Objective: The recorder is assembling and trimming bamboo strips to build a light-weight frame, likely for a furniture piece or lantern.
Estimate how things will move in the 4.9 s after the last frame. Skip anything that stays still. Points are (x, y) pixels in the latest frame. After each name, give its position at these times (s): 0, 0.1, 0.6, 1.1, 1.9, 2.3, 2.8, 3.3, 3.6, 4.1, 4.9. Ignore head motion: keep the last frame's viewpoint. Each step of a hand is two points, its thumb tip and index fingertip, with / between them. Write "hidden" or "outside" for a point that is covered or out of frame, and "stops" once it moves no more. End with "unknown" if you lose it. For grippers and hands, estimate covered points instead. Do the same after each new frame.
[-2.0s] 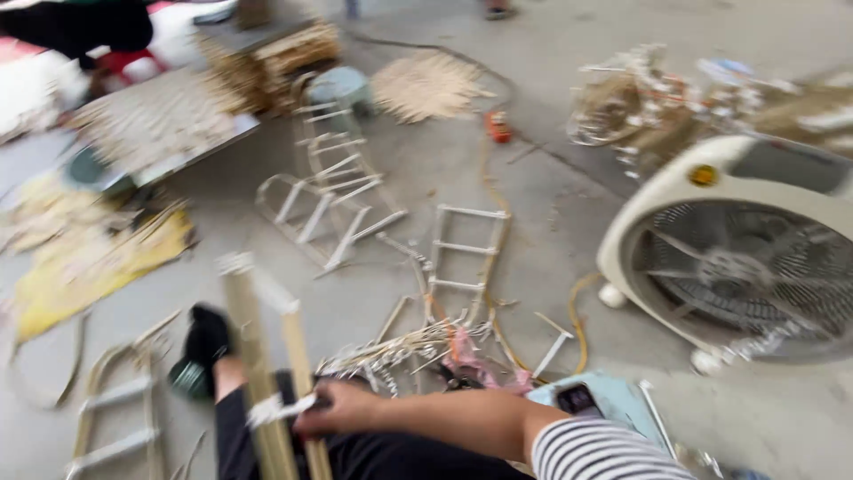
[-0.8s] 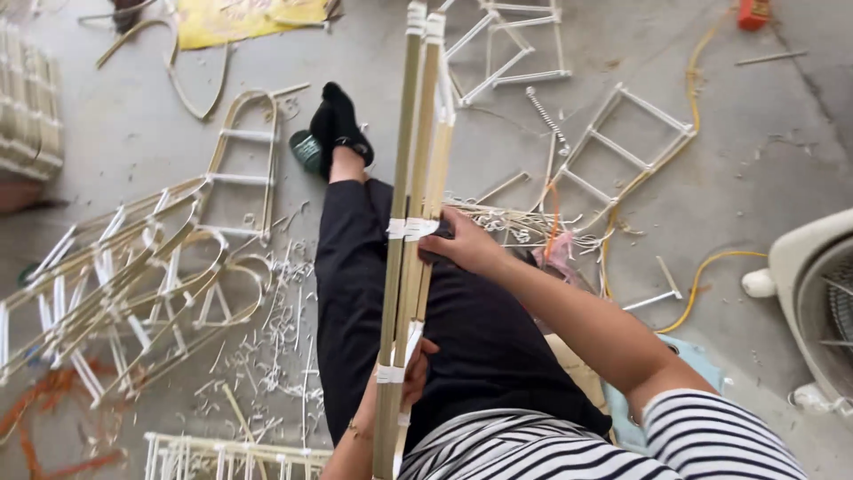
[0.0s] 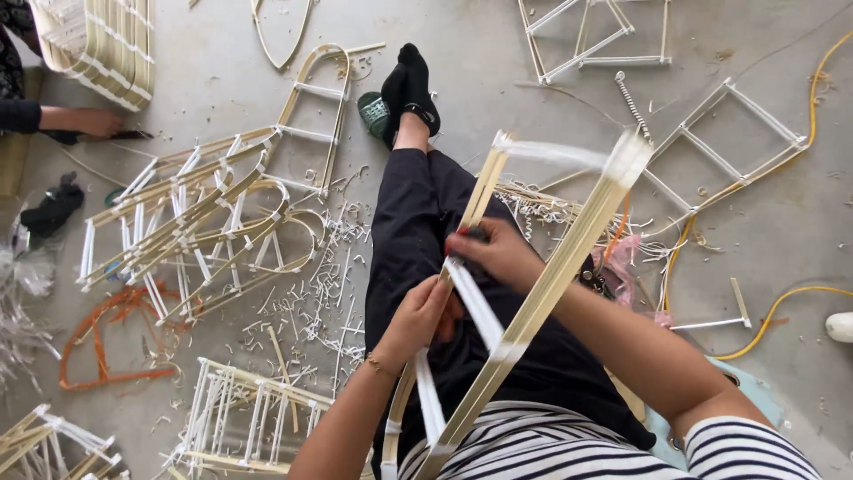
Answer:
bamboo frame with white bindings: (486, 333) (468, 327) (423, 304) (451, 311) (447, 298) (451, 320) (424, 311) (474, 229) (490, 221) (479, 210) (524, 198)
small black cutting tool: (475, 233) (465, 244) (482, 184) (488, 206) (496, 238) (491, 232) (483, 224) (521, 181) hidden hidden hidden
left hand: (441, 289)/(457, 300) (443, 285)/(455, 299) (439, 303)/(451, 307) (437, 288)/(454, 295) (381, 295)/(399, 288) (443, 291)/(466, 306) (445, 305)/(457, 327) (443, 318)/(462, 306) (455, 309)/(466, 303) (464, 313)/(471, 301) (463, 318)/(473, 296)
right hand: (452, 243)/(453, 246) (451, 241)/(451, 240) (448, 212)/(453, 193) (463, 192)/(464, 192) (476, 244)/(470, 251) (466, 237)/(464, 229) (461, 231)/(464, 222) (501, 177)/(494, 186) (461, 248)/(462, 243) (464, 250)/(463, 247) (470, 258)/(477, 246)

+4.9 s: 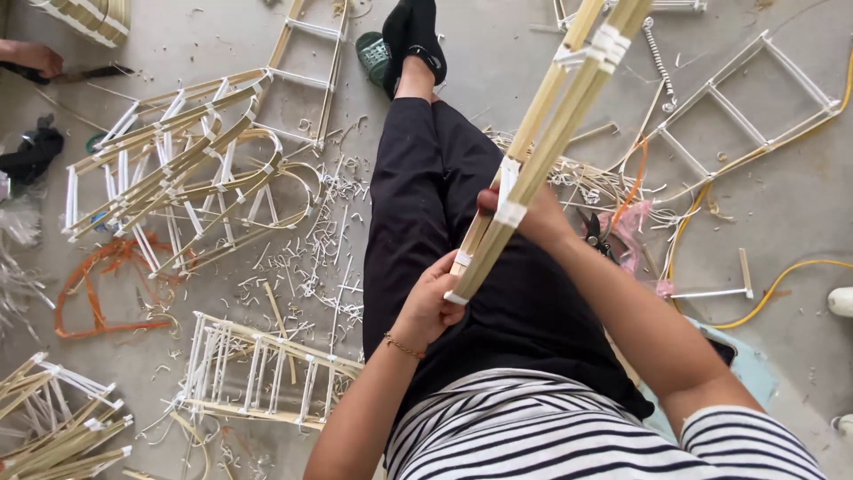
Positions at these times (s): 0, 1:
bamboo frame with white bindings: (540, 147) (490, 105)
left hand: (465, 275)/(476, 253) (440, 248)/(461, 248)
right hand: (476, 211)/(483, 198) (492, 164)/(485, 148)

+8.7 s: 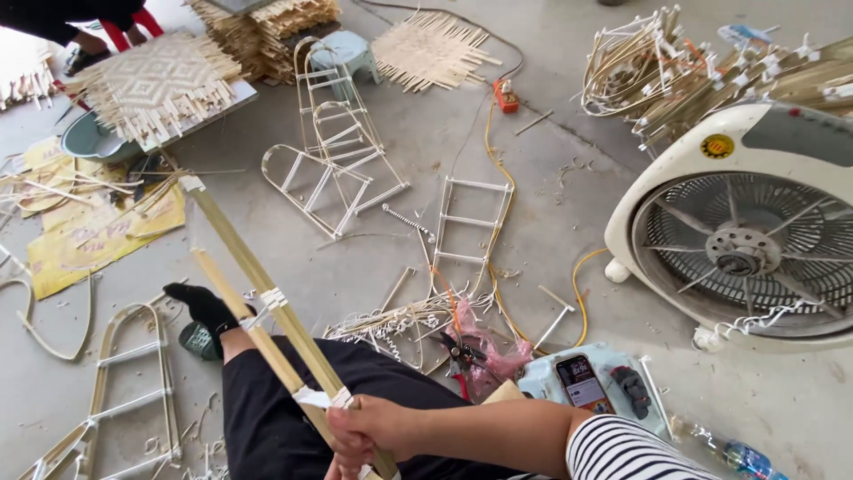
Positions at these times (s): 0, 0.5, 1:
bamboo frame with white bindings: (291, 344) (271, 350) (294, 374)
right hand: (330, 414)/(366, 443) (329, 451)/(365, 463) (342, 442)/(379, 462)

